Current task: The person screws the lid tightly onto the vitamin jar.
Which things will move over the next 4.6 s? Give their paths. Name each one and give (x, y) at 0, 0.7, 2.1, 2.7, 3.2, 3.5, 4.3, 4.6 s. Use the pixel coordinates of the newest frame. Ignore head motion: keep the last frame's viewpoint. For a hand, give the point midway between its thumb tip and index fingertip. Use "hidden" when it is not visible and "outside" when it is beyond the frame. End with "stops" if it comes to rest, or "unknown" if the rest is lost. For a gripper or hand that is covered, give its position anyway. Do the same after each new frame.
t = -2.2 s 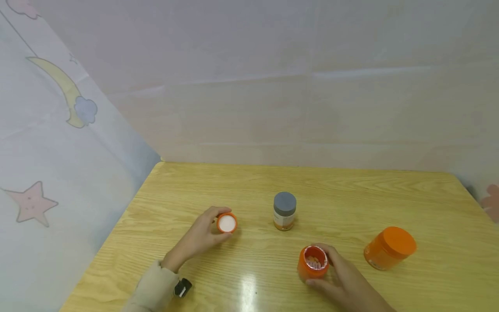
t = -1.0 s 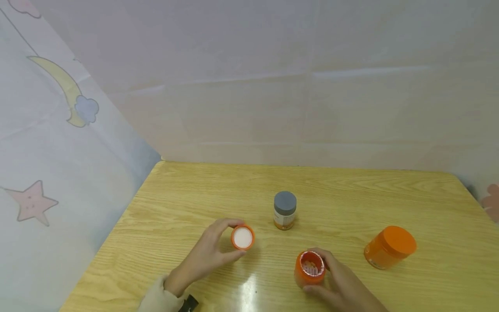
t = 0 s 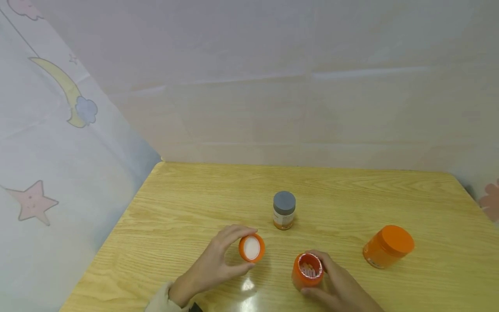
small orange screw lid: (252, 248) (254, 251) (260, 256) (261, 258) (264, 260) (268, 262) (275, 265) (279, 266)
small orange vitamin jar: (308, 272) (307, 273) (302, 278) (301, 278) (299, 279) stops
left hand: (261, 251) (261, 254) (269, 260) (269, 263) (273, 265) (276, 266) (285, 270) (287, 271)
right hand: (309, 273) (309, 274) (305, 281) (302, 280) (301, 281) (301, 281) (298, 282) (296, 282)

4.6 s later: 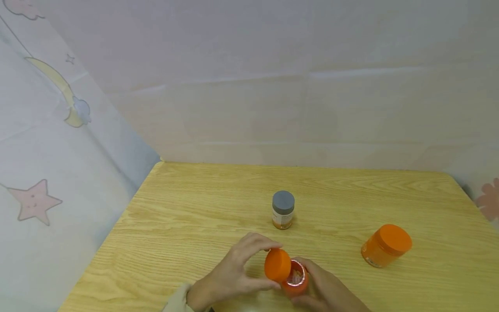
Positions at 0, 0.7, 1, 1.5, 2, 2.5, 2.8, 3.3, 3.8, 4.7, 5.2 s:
small orange screw lid: (278, 265) (282, 270) (284, 273) (290, 278) (294, 281) stops
small orange vitamin jar: (295, 279) (295, 284) (296, 287) (294, 294) stops
left hand: (286, 270) (290, 275) (292, 277) (300, 282) (305, 285) (306, 287) (305, 286) (301, 284) (303, 281) (299, 282) (301, 285)
right hand: (295, 281) (293, 283) (292, 284) (292, 284) (292, 283) (293, 283) (292, 283) (292, 289) stops

